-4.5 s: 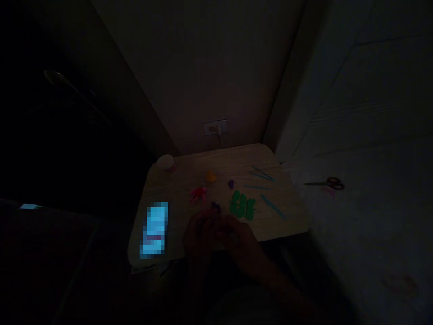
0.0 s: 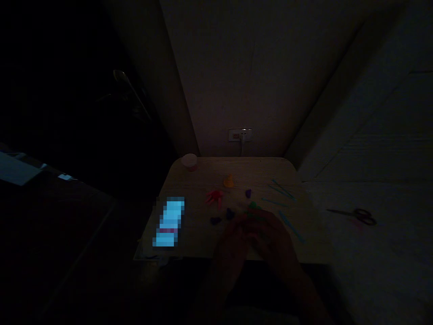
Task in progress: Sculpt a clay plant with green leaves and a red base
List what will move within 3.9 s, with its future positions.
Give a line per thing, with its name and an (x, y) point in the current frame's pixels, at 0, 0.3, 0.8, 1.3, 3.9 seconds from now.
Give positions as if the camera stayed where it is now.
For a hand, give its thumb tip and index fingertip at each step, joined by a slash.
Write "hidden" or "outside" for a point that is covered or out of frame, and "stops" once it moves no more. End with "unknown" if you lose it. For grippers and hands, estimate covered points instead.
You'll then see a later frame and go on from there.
left hand: (246, 230)/(246, 218) (250, 230)/(246, 224) (248, 232)/(244, 226) (249, 234)/(240, 229) (236, 226)/(245, 218)
right hand: (249, 233)/(244, 226) (250, 236)/(246, 226) (250, 239)/(245, 231) (247, 238)/(240, 232) (242, 238)/(233, 235)

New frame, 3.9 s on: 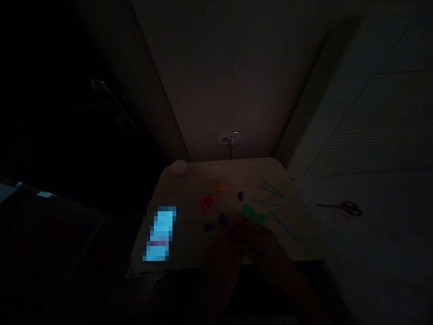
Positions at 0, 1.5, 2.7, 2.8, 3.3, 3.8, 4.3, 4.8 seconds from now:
purple clay flower: (223, 219) (233, 225) (225, 217) stops
small elongated purple clay piece: (208, 227) hidden hidden hidden (209, 226) (220, 235) hidden hidden
left hand: (230, 232)/(238, 222) (230, 226)/(226, 222) (223, 217)/(223, 213) (224, 217)/(223, 213) (207, 227)/(211, 225) (231, 237)/(226, 234) (238, 238)/(238, 246) (243, 241)/(237, 252)
right hand: (237, 243)/(228, 241) (248, 226)/(246, 226) (250, 223)/(249, 227) (248, 223)/(247, 228) (251, 223)/(249, 227) (228, 249)/(225, 230) (235, 249)/(232, 245) (234, 251)/(234, 255)

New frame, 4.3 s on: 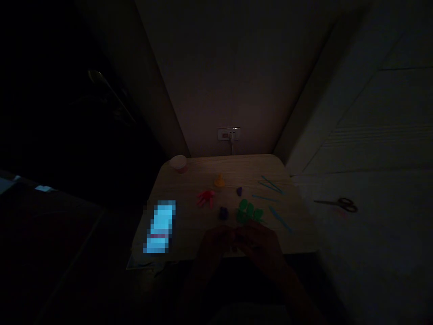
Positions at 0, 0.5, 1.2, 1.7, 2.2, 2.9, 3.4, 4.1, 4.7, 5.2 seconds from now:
left hand: (236, 231)/(236, 240) (240, 234)/(234, 245) (208, 221)/(210, 225) (206, 222)/(206, 219) (239, 234)/(241, 219) (241, 235)/(245, 231) (222, 230)/(226, 237) (234, 232)/(228, 215) (238, 239)/(240, 236) (238, 238)/(243, 242)
right hand: (233, 242)/(230, 239) (232, 244)/(231, 248) (292, 201)/(288, 200) (259, 209)/(256, 199) (250, 218)/(239, 202) (246, 220)/(228, 209) (238, 231)/(226, 213) (230, 240)/(224, 233) (238, 241)/(231, 237) (234, 243)/(232, 241)

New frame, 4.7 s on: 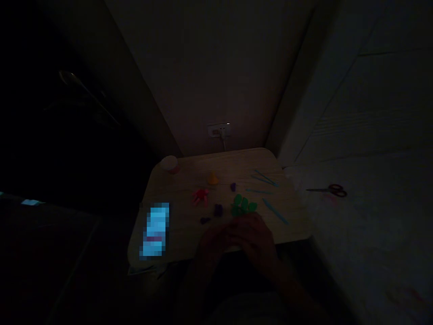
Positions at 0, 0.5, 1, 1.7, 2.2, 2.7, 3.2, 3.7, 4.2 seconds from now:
left hand: (234, 235)/(236, 231) (233, 234)/(240, 237) (227, 230)/(225, 237) (230, 233)/(223, 226) (228, 227)/(229, 231) (230, 235)/(235, 229) (225, 231)/(231, 233) (228, 232)/(230, 241) (223, 229)/(224, 238)
right hand: (233, 236)/(227, 233) (230, 239)/(227, 237) (230, 241)/(224, 233) (228, 238)/(223, 235) (243, 226)/(235, 234) (230, 230)/(224, 248) (234, 236)/(224, 232) (232, 236)/(225, 236) (228, 241)/(222, 234)

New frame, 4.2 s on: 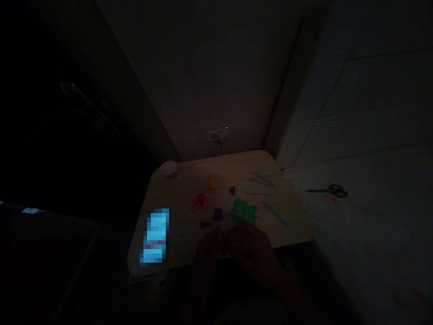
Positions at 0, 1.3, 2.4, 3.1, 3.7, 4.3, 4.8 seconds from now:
small elongated purple clay piece: (205, 225) (205, 225) (205, 225) (205, 225) (201, 228) (197, 231) (201, 234)
left hand: (224, 233)/(224, 243) (211, 224)/(216, 232) (254, 232)/(260, 228) (236, 230)/(232, 229) (214, 222)/(215, 222) (207, 221)/(209, 220) (216, 225)/(211, 224)
right hand: (229, 246)/(223, 239) (261, 223)/(261, 213) (260, 222)/(262, 209) (246, 231)/(242, 225) (244, 233)/(239, 231) (221, 217)/(215, 212) (224, 219)/(222, 205)

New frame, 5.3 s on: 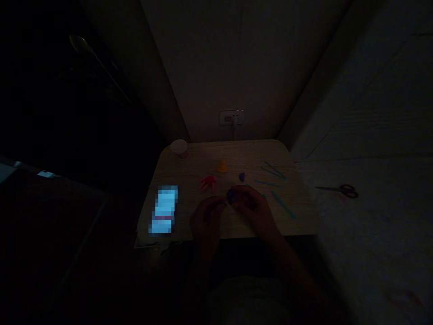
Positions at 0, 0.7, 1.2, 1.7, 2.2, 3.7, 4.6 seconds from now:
small elongated purple clay piece: (210, 210) (210, 214) (209, 210) (208, 209) (218, 211) (228, 218) (226, 216)
left hand: (222, 203)/(221, 199) (225, 206)/(224, 204) (210, 210)/(215, 207) (215, 207)/(214, 205) (222, 213)/(218, 208) (229, 209)/(236, 212) (229, 216)/(231, 213)
right hand: (231, 203)/(233, 191) (231, 204)/(233, 195) (228, 198)/(228, 198) (228, 197)/(226, 200) (226, 221)/(219, 208) (230, 216)/(230, 217) (230, 215)/(229, 212)

